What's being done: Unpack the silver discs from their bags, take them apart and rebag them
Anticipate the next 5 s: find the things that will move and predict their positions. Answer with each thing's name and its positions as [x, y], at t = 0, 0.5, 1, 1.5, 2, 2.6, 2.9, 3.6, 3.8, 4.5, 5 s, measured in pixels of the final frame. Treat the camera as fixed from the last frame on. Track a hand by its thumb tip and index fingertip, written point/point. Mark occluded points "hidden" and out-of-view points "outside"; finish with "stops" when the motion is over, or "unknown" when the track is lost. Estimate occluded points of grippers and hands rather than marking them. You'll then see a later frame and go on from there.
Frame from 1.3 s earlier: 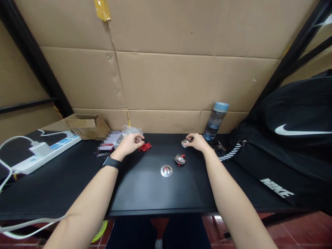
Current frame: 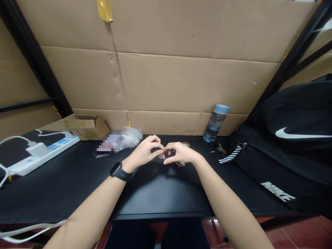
silver disc: [163, 155] [162, 156] [163, 142] [160, 145] [174, 137] [185, 144] [184, 145] hidden hidden hidden hidden
silver disc: [181, 163] [181, 163] [181, 163] [181, 163] [181, 163] [181, 163] [181, 163] [171, 150] [167, 147] [168, 143] [186, 145]
small red piece: [164, 151] [163, 153] [166, 142] [162, 143] [145, 138] [145, 147] [146, 148] hidden hidden hidden hidden
small red piece: [183, 158] [183, 158] [183, 158] [183, 158] [183, 158] [183, 158] [183, 158] [172, 150] [164, 147] [156, 142] [144, 146]
left hand: [163, 151]/[165, 152] [162, 152]/[164, 153] [161, 145]/[161, 145] [161, 146]/[161, 147] [144, 141]/[143, 142] [144, 147]/[142, 149] [146, 146]/[143, 148] [162, 151]/[164, 152] [164, 150]/[166, 150] [153, 143]/[154, 143] [143, 146]/[143, 147]
right hand: [165, 165]/[163, 156] [163, 165]/[158, 154] [163, 149]/[163, 139] [160, 152]/[158, 142] [173, 142]/[174, 135] [183, 147]/[186, 144] [184, 148]/[184, 144] [175, 149]/[174, 151] [168, 148]/[168, 150] [166, 149]/[165, 139] [184, 147]/[185, 142]

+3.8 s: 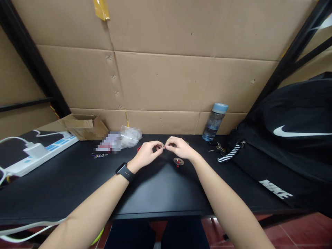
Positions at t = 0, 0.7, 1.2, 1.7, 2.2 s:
silver disc: [165, 147] [167, 142] [184, 144] [185, 144] hidden
small red piece: [163, 147] [155, 141] [143, 146] [143, 145] hidden
left hand: [163, 149]/[165, 149] [152, 142]/[153, 143] [142, 145]/[142, 147] [142, 144]/[141, 147] [151, 146]/[152, 148]
right hand: [167, 147]/[167, 149] [165, 148]/[164, 138] [183, 146]/[184, 141] [183, 148]/[182, 142] [177, 163]/[175, 160]

